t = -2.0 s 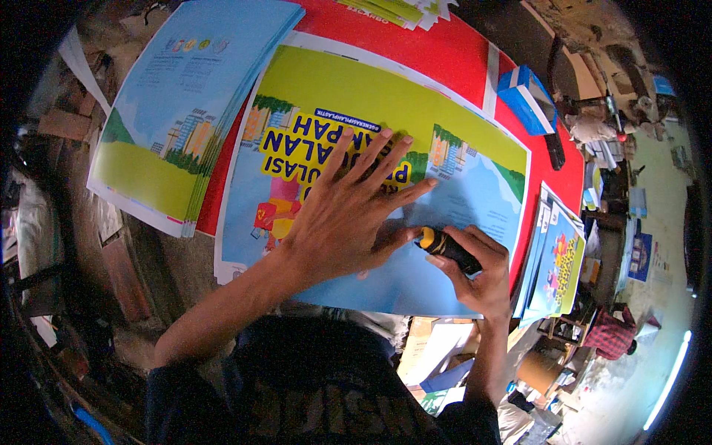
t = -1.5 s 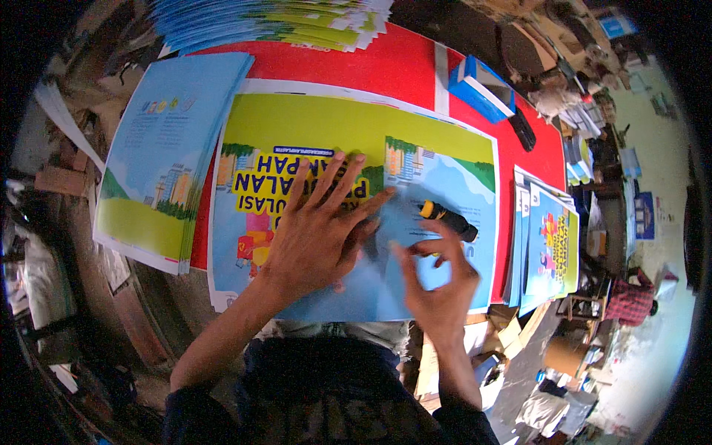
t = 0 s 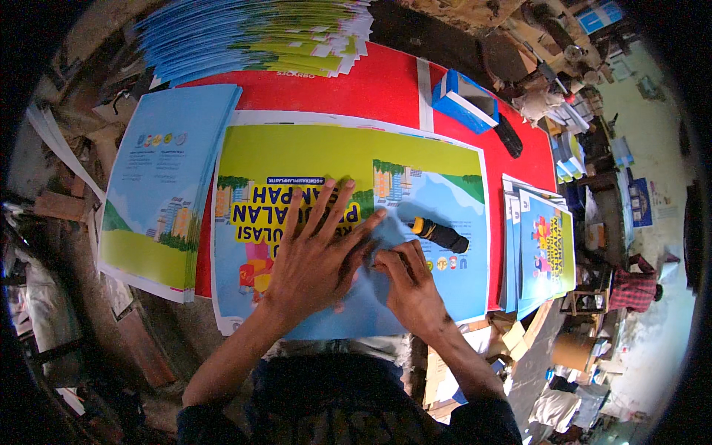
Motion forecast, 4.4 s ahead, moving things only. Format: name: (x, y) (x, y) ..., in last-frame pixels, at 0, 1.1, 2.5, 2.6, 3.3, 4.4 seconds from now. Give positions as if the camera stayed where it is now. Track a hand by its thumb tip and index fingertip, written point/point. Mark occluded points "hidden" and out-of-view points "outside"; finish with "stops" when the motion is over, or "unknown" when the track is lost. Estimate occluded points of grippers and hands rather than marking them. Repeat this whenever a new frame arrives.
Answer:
blue and green booklet: (356, 222) (356, 222) (342, 271) (340, 229) (626, 240) (544, 258)
blue and green booklet: (161, 187) (161, 187) (161, 187) (161, 187) (161, 187) (159, 202)
left hand: (357, 252)/(381, 211) (370, 280)/(378, 231) (296, 360)/(312, 345) (263, 315)/(265, 277) (605, 305)/(608, 272) (101, 249)/(100, 227)
right hand: (387, 280)/(376, 259) (483, 98)/(485, 89) (487, 218)/(478, 201) (538, 289)/(516, 249) (622, 339)/(633, 313) (470, 241)/(483, 227)

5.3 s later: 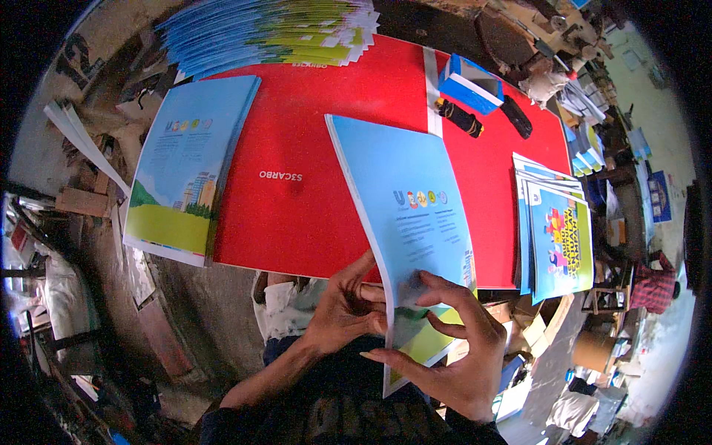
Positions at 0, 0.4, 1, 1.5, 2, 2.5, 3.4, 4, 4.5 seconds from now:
black and yellow utility knife: (459, 118) (459, 118) (459, 118) (459, 118) (456, 117) (406, 198) (401, 196) (399, 197) (442, 157)
blue and green booklet: (414, 239) (415, 232) (432, 235) (352, 229) (356, 223) (358, 235) stops
left hand: (388, 324)/(373, 237) (394, 339)/(371, 236) (381, 298)/(370, 243) (205, 248)/(198, 230) (360, 206)/(339, 138) unknown
right hand: (375, 356)/(420, 298) (376, 356)/(424, 305) (484, 308)/(491, 264) (481, 273)/(494, 252) (450, 123)/(457, 106) (395, 220)/(387, 180) (397, 216)/(389, 187) (398, 216)/(389, 186) (437, 145)/(435, 151)

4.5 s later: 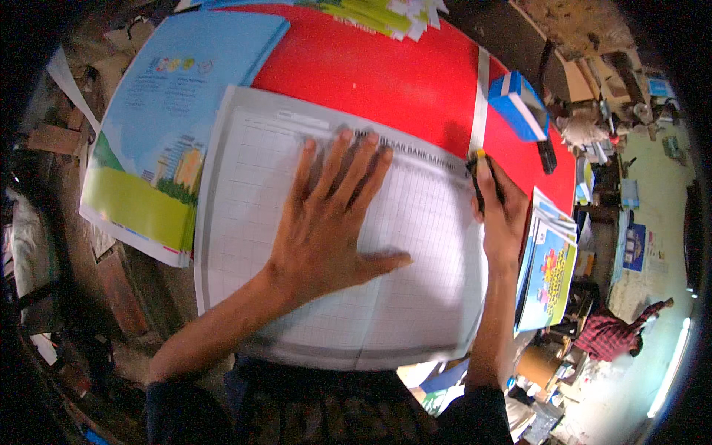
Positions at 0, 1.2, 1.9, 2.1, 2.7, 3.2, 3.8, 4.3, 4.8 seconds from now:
black and yellow utility knife: (482, 181) (432, 222) (423, 250) (487, 241) (419, 280) (421, 276) (424, 275) (422, 283) (420, 281)
blue and green booklet: (356, 234) (356, 234) (356, 234) (360, 230) (364, 218) stops
left hand: (400, 255)/(386, 150) (403, 259)/(381, 153) (404, 277)/(397, 161) (400, 255)/(404, 153) (383, 303)/(376, 210) (382, 305)/(378, 212) (384, 305)/(379, 211) (387, 302)/(380, 210) (391, 302)/(379, 209)
right hand: (480, 167)/(470, 168) (417, 232)/(416, 198) (412, 261)/(403, 241) (469, 245)/(484, 212) (406, 288)/(410, 260) (406, 282)/(411, 251) (404, 279)/(413, 249) (409, 289)/(413, 260) (408, 288)/(410, 262)

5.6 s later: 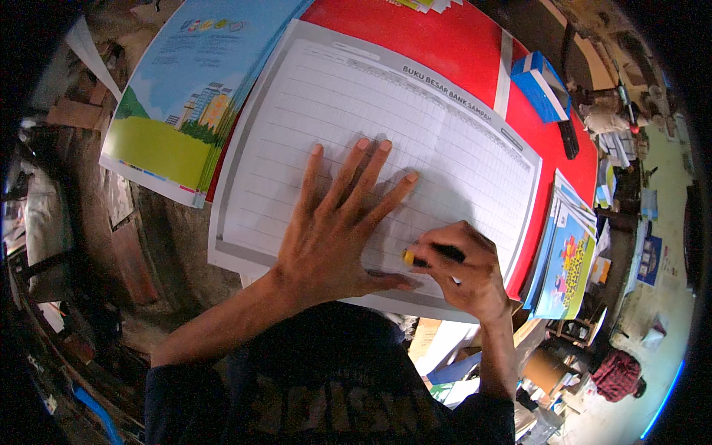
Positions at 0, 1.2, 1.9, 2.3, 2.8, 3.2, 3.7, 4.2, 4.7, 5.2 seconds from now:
black and yellow utility knife: (433, 256) hidden (616, 319) (463, 192) (465, 189) (464, 182) (502, 152) (512, 114) stops
blue and green booklet: (385, 180) (508, 40) (399, 207) (397, 190) stops
right hand: (419, 272)/(415, 247) outside/(620, 430) (597, 309)/(617, 280) (445, 207)/(457, 172) (446, 200)/(452, 167) (444, 190)/(453, 166) (482, 154)/(493, 131) (430, 183)/(475, 148) (427, 180)/(445, 158) (408, 170)/(425, 162)

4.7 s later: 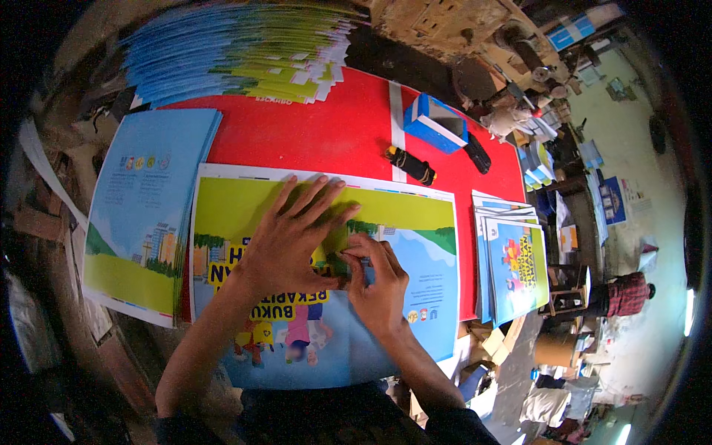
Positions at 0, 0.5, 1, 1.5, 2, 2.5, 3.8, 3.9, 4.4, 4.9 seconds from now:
black and yellow utility knife: (411, 166) (411, 166) (411, 166) (411, 166) (411, 166) (423, 248) (376, 306) (386, 292) (413, 153) (415, 151)
left hand: (343, 282)/(354, 205) (337, 289)/(340, 209) (337, 280)/(344, 205) (343, 288)/(341, 207) (339, 287)/(334, 222) (350, 344)/(344, 272) (356, 338)/(349, 260) (356, 337)/(349, 259) (357, 339)/(331, 248) (335, 345)/(339, 293)
right hand: (351, 254)/(358, 233) (334, 251)/(345, 240) (330, 251)/(331, 231) (460, 131)/(472, 137) (438, 124)/(443, 119) (407, 256)/(407, 230) (363, 317)/(357, 296) (366, 304)/(366, 285) (401, 154)/(408, 138) (358, 277)/(352, 272)

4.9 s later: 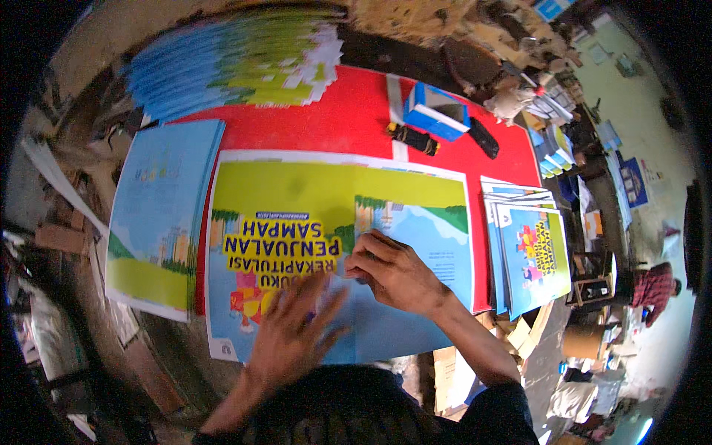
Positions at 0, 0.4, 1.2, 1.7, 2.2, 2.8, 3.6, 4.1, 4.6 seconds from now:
blue and green booklet: (349, 256) (344, 261) (402, 198) (533, 250) (533, 255) stops
blue and green booklet: (158, 217) (158, 217) (158, 217) (158, 217) (142, 224) (160, 209) (287, 251) (370, 265) (384, 270)
left hand: (342, 340)/(341, 287) (318, 367)/(298, 336) (421, 339)/(433, 276) (292, 231)/(289, 202) (103, 239)/(97, 236) (111, 222)/(105, 240) (274, 329)/(247, 291) (358, 362)/(349, 298) (308, 300)/(289, 274)
right hand: (363, 272)/(354, 266) (439, 93)/(436, 87) (597, 251)/(514, 273) (538, 280)/(544, 278) (502, 266)/(527, 257) (336, 268)/(343, 262) (304, 351)/(320, 309) (355, 386)/(391, 347) (447, 316)/(446, 282)

